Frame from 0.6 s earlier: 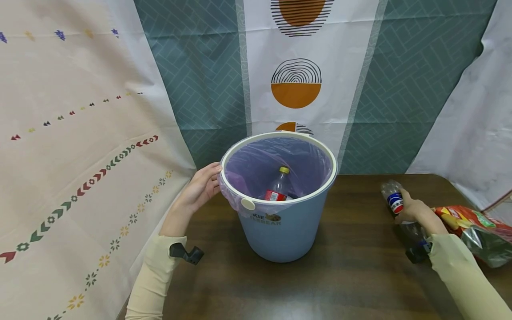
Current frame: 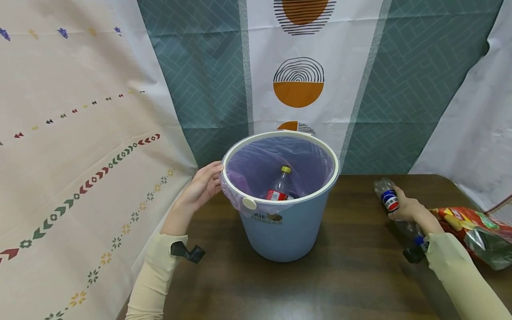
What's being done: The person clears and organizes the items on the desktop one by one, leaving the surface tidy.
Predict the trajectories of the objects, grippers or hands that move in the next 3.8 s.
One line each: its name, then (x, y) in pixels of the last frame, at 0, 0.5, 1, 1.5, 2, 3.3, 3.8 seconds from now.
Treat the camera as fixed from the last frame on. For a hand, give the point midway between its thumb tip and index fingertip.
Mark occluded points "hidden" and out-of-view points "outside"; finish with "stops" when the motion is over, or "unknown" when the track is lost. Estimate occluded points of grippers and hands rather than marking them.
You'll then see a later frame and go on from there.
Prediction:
clear Pepsi bottle with blue label and cap: (394, 205) (392, 201) (389, 197) (384, 191) (378, 189) (372, 179) (372, 177)
right hand: (393, 202) (391, 198) (387, 194) (379, 190) (372, 188) (366, 177) (365, 174)

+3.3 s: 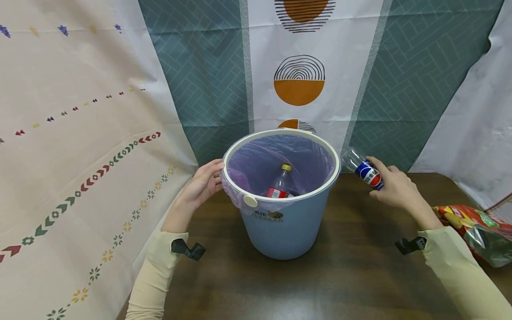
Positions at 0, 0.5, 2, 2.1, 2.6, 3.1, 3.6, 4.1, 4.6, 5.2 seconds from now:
clear Pepsi bottle with blue label and cap: (373, 177) (372, 175) (375, 166) (375, 165) (374, 163) (373, 159) (370, 154) (364, 150) (358, 146) (347, 143)
right hand: (367, 175) (366, 172) (373, 163) (373, 163) (373, 161) (371, 159) (368, 155) (364, 151) (357, 147) (348, 143)

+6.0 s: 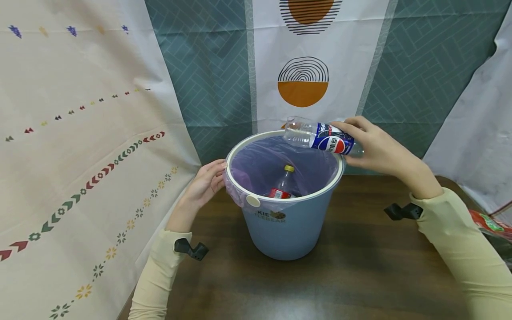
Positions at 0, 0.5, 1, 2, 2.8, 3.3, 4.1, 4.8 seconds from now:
clear Pepsi bottle with blue label and cap: (333, 140) (323, 141) (315, 139) (297, 148) (287, 190) stops
right hand: (337, 143) (328, 144) (321, 141) (303, 148) (299, 158) (303, 158) (324, 149) (348, 147)

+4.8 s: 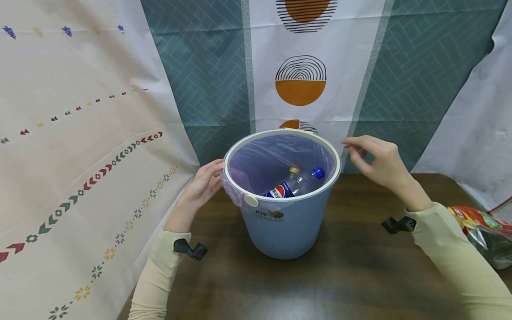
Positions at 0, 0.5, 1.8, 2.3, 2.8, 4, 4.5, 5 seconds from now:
red potato chip bag: (482, 231) (482, 231) (482, 231) (482, 231) (482, 231) hidden (478, 226) (474, 223)
right hand: (345, 146) (354, 157) (374, 172) (379, 180) (397, 182) unknown

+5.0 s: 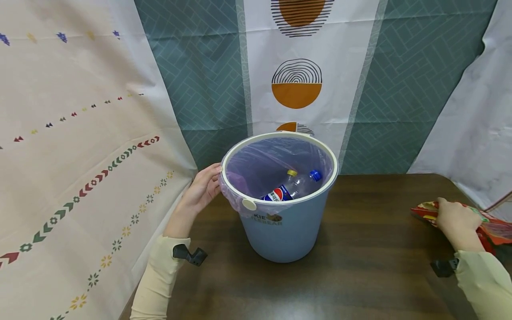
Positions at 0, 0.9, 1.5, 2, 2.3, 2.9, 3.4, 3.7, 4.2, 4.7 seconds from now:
red potato chip bag: (470, 222) (457, 205) (448, 191) (441, 178) (434, 171) (423, 164) (420, 160) (412, 154) (403, 148) (395, 140)
right hand: (441, 211) (426, 196) (417, 185) (414, 176) (414, 173) (407, 170) (404, 168) (401, 166) (399, 160) (391, 155)

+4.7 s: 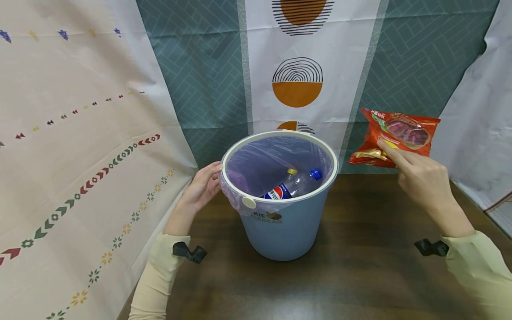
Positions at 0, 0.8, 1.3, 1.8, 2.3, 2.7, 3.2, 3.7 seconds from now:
red potato chip bag: (395, 140) (387, 131) (384, 126) (369, 121) (347, 122) (327, 127) (303, 141) (287, 161)
right hand: (392, 155) (382, 148) (383, 142) (370, 139) (348, 142) (329, 150) (307, 164) (299, 170)

